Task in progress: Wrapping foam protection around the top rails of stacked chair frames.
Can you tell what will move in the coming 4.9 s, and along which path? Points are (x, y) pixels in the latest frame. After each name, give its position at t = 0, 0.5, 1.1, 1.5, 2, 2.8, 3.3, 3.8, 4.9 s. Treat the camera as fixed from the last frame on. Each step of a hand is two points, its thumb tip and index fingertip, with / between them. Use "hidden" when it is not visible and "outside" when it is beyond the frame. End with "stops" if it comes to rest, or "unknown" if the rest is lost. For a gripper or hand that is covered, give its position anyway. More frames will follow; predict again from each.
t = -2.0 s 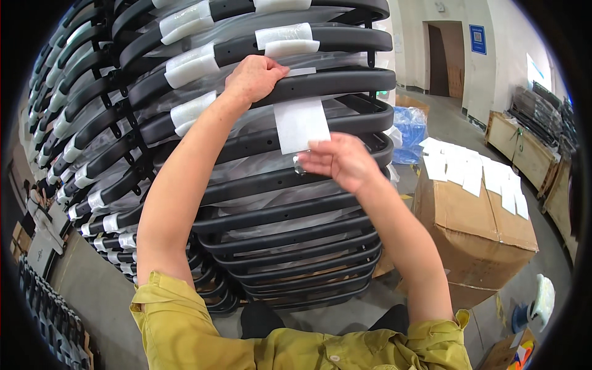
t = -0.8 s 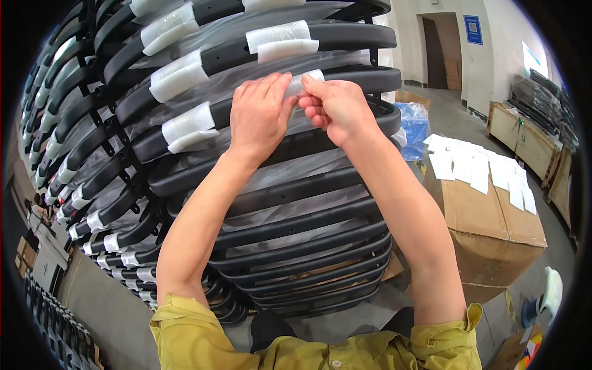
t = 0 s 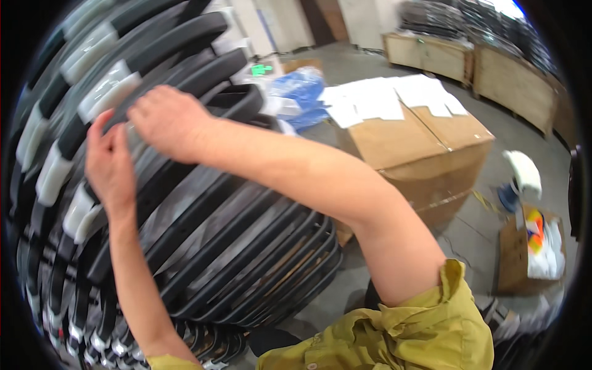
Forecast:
large cardboard box: (416, 157) (410, 161) (421, 158) (437, 179) (443, 209) stops
white foam sheet: (134, 139) (146, 125) stops
white foam sheet: hidden hidden hidden hidden hidden (382, 148) (390, 123) (243, 243) (132, 231)
left hand: (118, 125)/(110, 112) (155, 203)/(141, 180) (377, 173)/(368, 169) (394, 211)/(376, 199) (385, 241)/(368, 224) (236, 276)/(229, 259) (147, 274)/(142, 266) (135, 267)/(126, 263) (100, 223)/(104, 220)
right hand: (153, 129)/(145, 117) (469, 124)/(473, 117) (497, 147)/(496, 149) (523, 179)/(522, 182) (543, 225)/(541, 228) (373, 149)/(370, 151) (394, 109)/(390, 107) (243, 237)/(237, 220) (144, 240)/(142, 239)

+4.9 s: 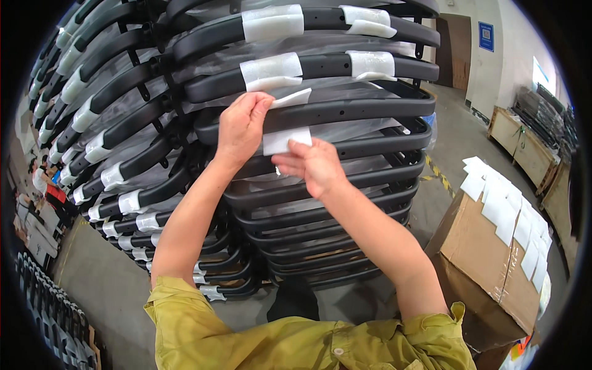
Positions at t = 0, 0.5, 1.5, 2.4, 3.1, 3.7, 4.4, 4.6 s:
white foam sheet: (287, 129) (289, 125) (281, 119) stops
white foam sheet: hidden hidden hidden (506, 233) (382, 206) (366, 140) (362, 133) (364, 131)
left hand: (269, 100)/(268, 101) (290, 121)/(281, 100) (266, 102)/(258, 97) (233, 107)/(237, 98) (369, 200)/(368, 191) (354, 95)/(337, 87) (361, 93)/(350, 93) (361, 96)/(353, 93)
right hand: (292, 143)/(285, 143) (292, 155)/(290, 158) (348, 193)/(348, 195) (505, 232)/(517, 230) (411, 250)/(412, 233) (379, 133)/(373, 135) (377, 139)/(373, 133) (371, 148)/(368, 144)

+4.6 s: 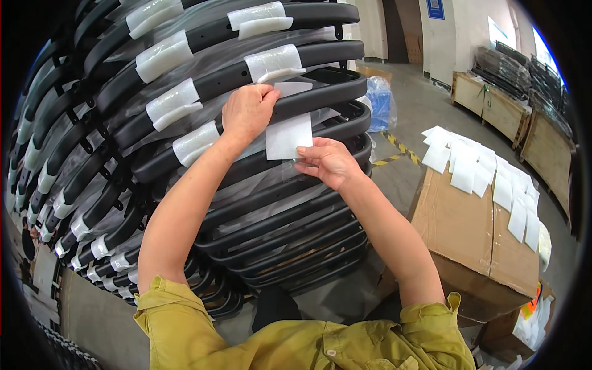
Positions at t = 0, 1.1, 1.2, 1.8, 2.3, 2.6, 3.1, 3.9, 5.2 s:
white foam sheet: (289, 131) (307, 99) (299, 100) (278, 77) (266, 127) (279, 152) (287, 163) (285, 195) (290, 203)
left hand: (276, 96)/(271, 95) (297, 111)/(291, 91) (290, 109)/(287, 90) (275, 85)/(268, 78) (235, 120)/(242, 118) (251, 145)/(258, 143) (258, 158)/(264, 151) (303, 197)/(302, 184) (306, 206)/(301, 194)
right hand: (300, 147)/(297, 144) (357, 29)/(352, 42) outside/(351, 7) (325, 122)/(323, 127) (347, 167)/(337, 157) (351, 165)/(352, 143) (345, 171)/(345, 153) (345, 198)/(346, 190) (353, 206)/(346, 206)

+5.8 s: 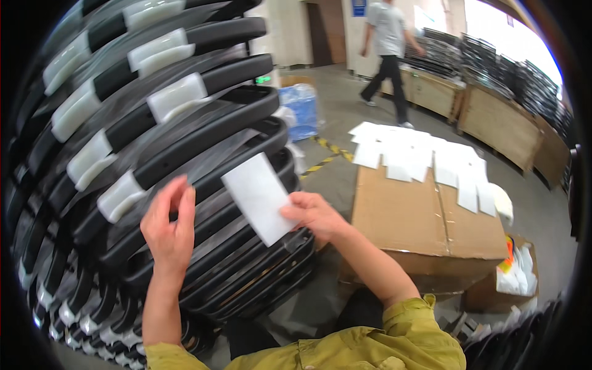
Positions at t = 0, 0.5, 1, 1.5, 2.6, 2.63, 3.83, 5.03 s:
white foam sheet: (260, 198) (220, 164) (217, 159) (210, 138) (206, 132) (212, 130) (202, 135) (202, 135)
white foam sheet: hidden hidden hidden hidden hidden hidden (466, 187) (176, 253)
left hand: (198, 196)/(195, 184) (188, 125)/(175, 134) (186, 126)/(177, 129) (203, 151)/(194, 141) (192, 120)/(191, 118) (189, 118)/(189, 115) (208, 148)/(198, 124) (148, 214)/(142, 205)
right hand: (282, 209)/(278, 209) (234, 159)/(231, 161) (222, 185)/(223, 183) (226, 164)/(230, 176) (268, 133)/(265, 145) (279, 140)/(276, 152) (470, 190)/(474, 190) (187, 240)/(181, 240)

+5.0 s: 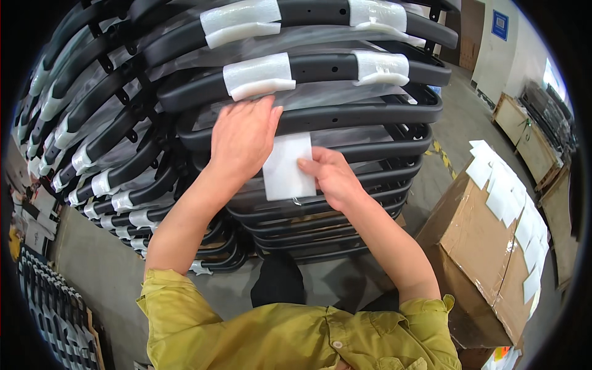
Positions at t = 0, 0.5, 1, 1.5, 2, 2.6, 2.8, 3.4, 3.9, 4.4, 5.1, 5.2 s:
white foam sheet: (289, 166) (274, 159) (278, 130) (271, 126) (272, 120) (342, 132) (342, 132) (263, 127) (269, 125) stops
white foam sheet: hidden hidden hidden hidden hidden (541, 269) (534, 286) (495, 252) (389, 186) (374, 168) (362, 135) (360, 133)
left hand: (276, 112)/(272, 100) (268, 107)/(265, 107) (264, 123)/(264, 119) (270, 136)/(262, 111) (268, 126)/(261, 117) (215, 116)/(225, 105) (239, 117)/(246, 100) (275, 148)/(265, 110) (367, 216)/(358, 190) (362, 165)/(360, 149) (358, 91)/(346, 86) (354, 90)/(345, 89)
right hand: (300, 159)/(290, 156) (282, 186)/(280, 180) (276, 149)/(274, 158) (281, 144)/(276, 160) (301, 119)/(284, 141) (521, 241)/(515, 244) (538, 269)/(538, 277) unknown

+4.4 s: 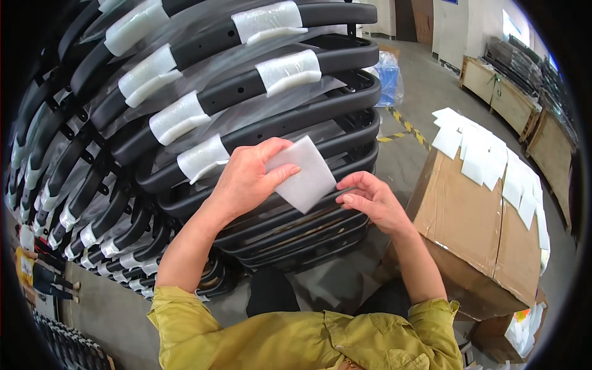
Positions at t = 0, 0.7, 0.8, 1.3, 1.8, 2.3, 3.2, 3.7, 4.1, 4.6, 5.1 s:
white foam sheet: (302, 173) (300, 140) (298, 139) (304, 130) (316, 116) (311, 105) (313, 113) stops
white foam sheet: hidden hidden hidden hidden hidden hidden (475, 167) (481, 140) (393, 171) (278, 246) (235, 208)
left hand: (295, 172)/(292, 156) (286, 98)/(279, 95) (283, 98)/(278, 99) (290, 111)/(285, 109) (302, 134)/(306, 112) (300, 127)/(300, 105) (297, 103)/(294, 96) (307, 113)/(292, 97) (342, 217)/(329, 183) (255, 245)/(253, 235) (214, 171)/(214, 165)
right hand: (347, 197)/(344, 185) (313, 138)/(309, 136) (313, 140)/(310, 138) (304, 148)/(303, 153) (318, 142)/(310, 157) (306, 106)/(305, 126) (472, 169)/(487, 165) (492, 147)/(490, 151) (406, 183)/(404, 168) (304, 257)/(298, 247) (248, 214)/(245, 209)

